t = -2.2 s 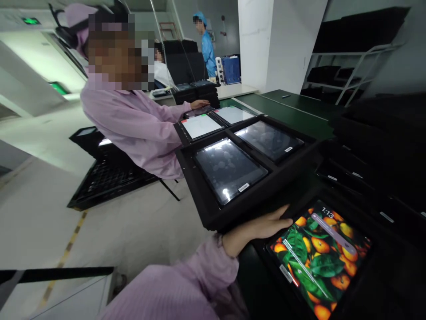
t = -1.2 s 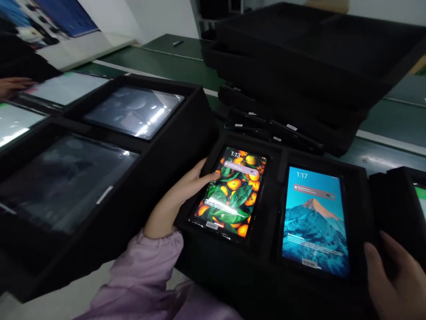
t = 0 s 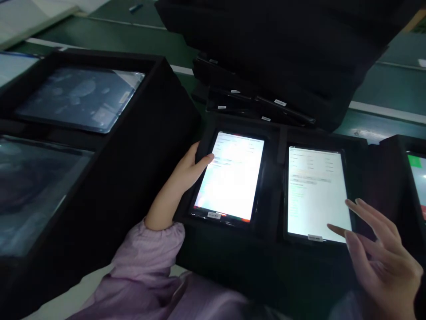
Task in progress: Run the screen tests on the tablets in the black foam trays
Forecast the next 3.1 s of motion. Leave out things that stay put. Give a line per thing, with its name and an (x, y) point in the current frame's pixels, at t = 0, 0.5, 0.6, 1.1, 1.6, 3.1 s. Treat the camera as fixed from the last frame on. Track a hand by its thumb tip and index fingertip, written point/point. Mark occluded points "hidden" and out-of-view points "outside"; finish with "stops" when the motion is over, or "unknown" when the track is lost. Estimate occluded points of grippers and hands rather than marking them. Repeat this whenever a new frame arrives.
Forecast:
left hand: (214, 153)/(208, 142) (212, 168)/(202, 147) (216, 188)/(193, 153) (214, 182)/(189, 154) (207, 182)/(189, 156) (207, 199)/(189, 156)
right hand: (341, 232)/(326, 228) (326, 236)/(315, 233) (330, 227)/(320, 225) (332, 237)/(319, 232) (323, 243)/(310, 242) (311, 238)/(304, 231)

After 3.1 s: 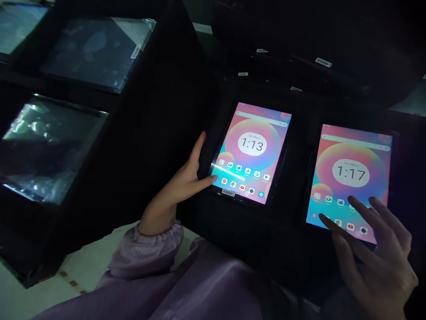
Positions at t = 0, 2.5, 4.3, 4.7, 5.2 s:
right hand: (333, 229)/(332, 222) (404, 180)/(377, 176) (397, 177)/(374, 171) (272, 159)/(264, 150) (276, 160)/(266, 153)

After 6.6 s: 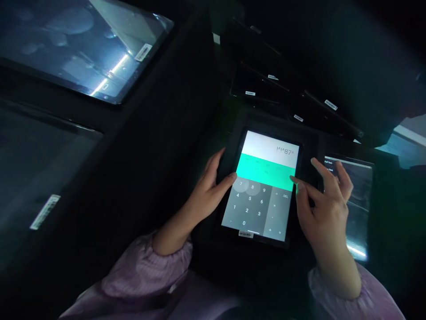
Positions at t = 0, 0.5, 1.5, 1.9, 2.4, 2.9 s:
left hand: (234, 172)/(225, 148) (231, 168)/(227, 150) (246, 145)/(239, 122) (237, 142)/(234, 124) (244, 148)/(236, 124) (246, 138)/(238, 123)
right hand: (296, 184)/(286, 182) (345, 192)/(331, 182) (381, 200)/(352, 188) (341, 206)/(319, 195) (398, 200)/(361, 190) (357, 188)/(337, 173)

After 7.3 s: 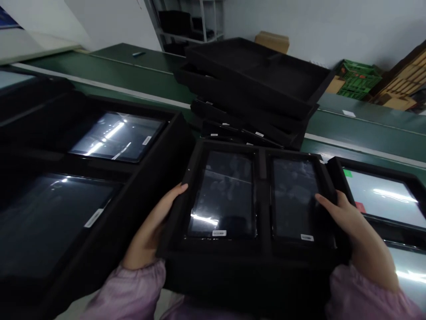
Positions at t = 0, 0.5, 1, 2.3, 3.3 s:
right hand: (315, 193)/(326, 190) (316, 190)/(321, 186) (297, 187)/(304, 185) (317, 184)/(311, 178) (315, 203)/(313, 195)

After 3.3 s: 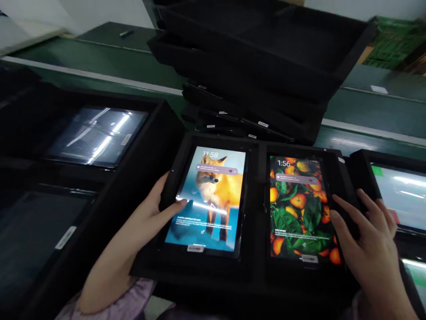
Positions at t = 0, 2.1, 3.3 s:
left hand: (187, 194)/(176, 170) (200, 206)/(170, 169) (177, 221)/(174, 187)

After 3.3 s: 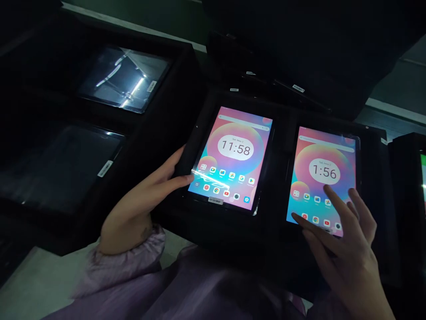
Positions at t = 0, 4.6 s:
right hand: (307, 232)/(293, 219) (357, 179)/(338, 175)

